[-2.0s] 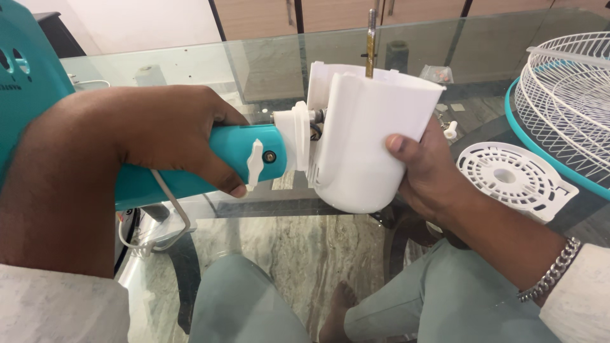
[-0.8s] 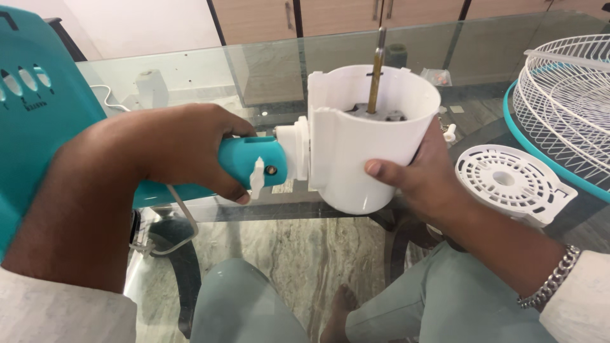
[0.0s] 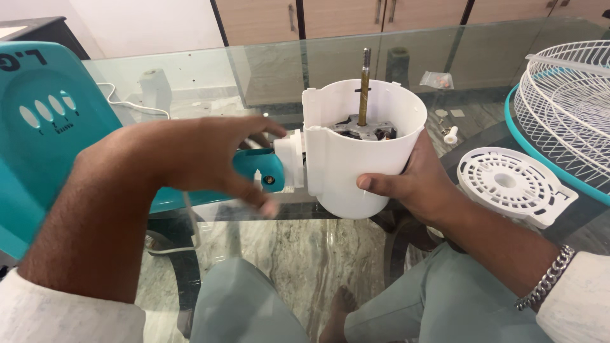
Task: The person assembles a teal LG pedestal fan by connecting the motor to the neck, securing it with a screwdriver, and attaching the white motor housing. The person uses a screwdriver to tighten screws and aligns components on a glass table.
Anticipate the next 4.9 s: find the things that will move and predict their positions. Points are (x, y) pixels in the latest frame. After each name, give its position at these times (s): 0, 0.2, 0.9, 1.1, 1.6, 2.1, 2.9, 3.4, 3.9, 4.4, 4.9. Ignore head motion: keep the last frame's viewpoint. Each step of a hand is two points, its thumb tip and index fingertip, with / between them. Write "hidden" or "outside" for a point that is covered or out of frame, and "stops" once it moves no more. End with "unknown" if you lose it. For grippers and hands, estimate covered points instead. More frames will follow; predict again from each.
teal fan stand with attached motor: (164, 198) (107, 178) (118, 180) (114, 182) (113, 181) (94, 174) (100, 176) (111, 154) (112, 157) (117, 151) (121, 150)
white plastic motor housing: (362, 152) (360, 153) (353, 155) (355, 155) (358, 155) (359, 154) (353, 162) (339, 158) (340, 155) (343, 152) (349, 155)
left hand: (270, 215)/(267, 134) (309, 191)/(292, 125) (305, 188)/(291, 136) (302, 189)/(287, 133) (299, 188)/(288, 131) (281, 160)/(247, 136) (256, 189)/(246, 171) (252, 181)/(256, 144) (265, 192)/(241, 195) (248, 150)/(259, 162) (212, 128)/(234, 129)
right hand: (358, 182)/(369, 108) (358, 184)/(370, 107) (356, 189)/(365, 103) (355, 192)/(363, 107) (358, 202)/(364, 113) (357, 203)/(368, 118) (354, 208)/(370, 109) (372, 137)/(360, 125) (357, 156)/(345, 120) (358, 180)/(345, 116) (362, 114)/(358, 123)

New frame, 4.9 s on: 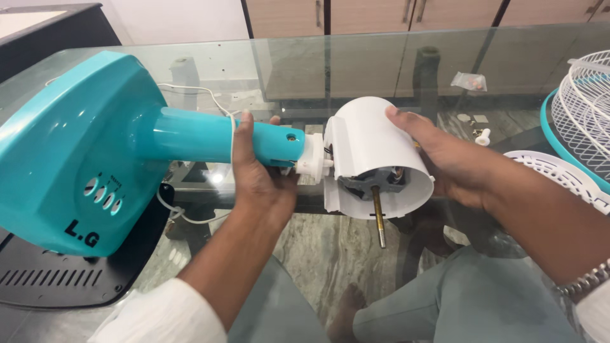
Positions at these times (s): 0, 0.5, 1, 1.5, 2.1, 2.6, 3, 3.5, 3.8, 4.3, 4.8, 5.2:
teal fan stand with attached motor: (160, 134) (153, 106) (121, 90) (140, 84) (124, 82) (122, 89) (138, 109) (140, 114) (138, 112) (129, 106) (123, 102) (119, 103)
white plastic motor housing: (376, 152) (374, 150) (376, 131) (383, 120) (365, 143) (361, 144) (355, 136) (354, 132) (354, 123) (352, 114) (351, 124) (348, 124)
left hand: (246, 118)/(264, 121) (245, 110)/(255, 104) (242, 108)/(250, 89) (244, 111)/(258, 92) (238, 107)/(252, 90) (229, 106)/(245, 92) (225, 104)/(239, 105) (220, 104)/(234, 106) (222, 98)/(235, 102) (219, 87)/(226, 93) stops
right hand: (394, 112)/(386, 121) (386, 95)/(356, 125) (402, 89)/(369, 99) (415, 82)/(378, 92) (387, 105)/(382, 95) (379, 112)/(380, 97) (388, 118)/(394, 83) (375, 218)/(392, 88) (362, 198)/(391, 95) (364, 190)/(395, 95) (359, 200)/(385, 93) (357, 194)/(377, 99)

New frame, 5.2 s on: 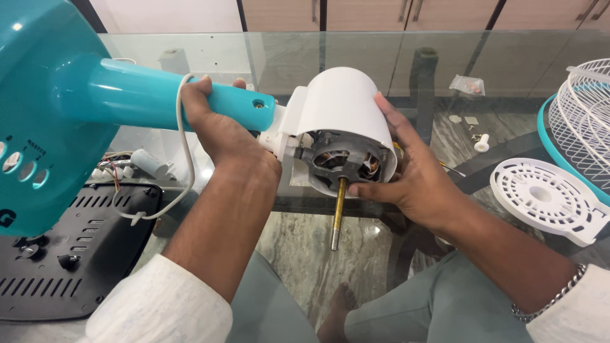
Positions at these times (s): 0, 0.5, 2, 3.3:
teal fan stand with attached motor: (100, 91) (46, 48) (115, 62) (145, 73)
white plastic motor housing: (343, 121) (345, 119) (367, 142) (368, 136)
left hand: (207, 82)/(217, 86) (205, 64)/(209, 58) (238, 92)/(251, 82) (238, 101)/(257, 97)
right hand: (351, 194)/(373, 97) (354, 195)/(384, 99) (391, 118)/(380, 101) (403, 108)/(372, 114)

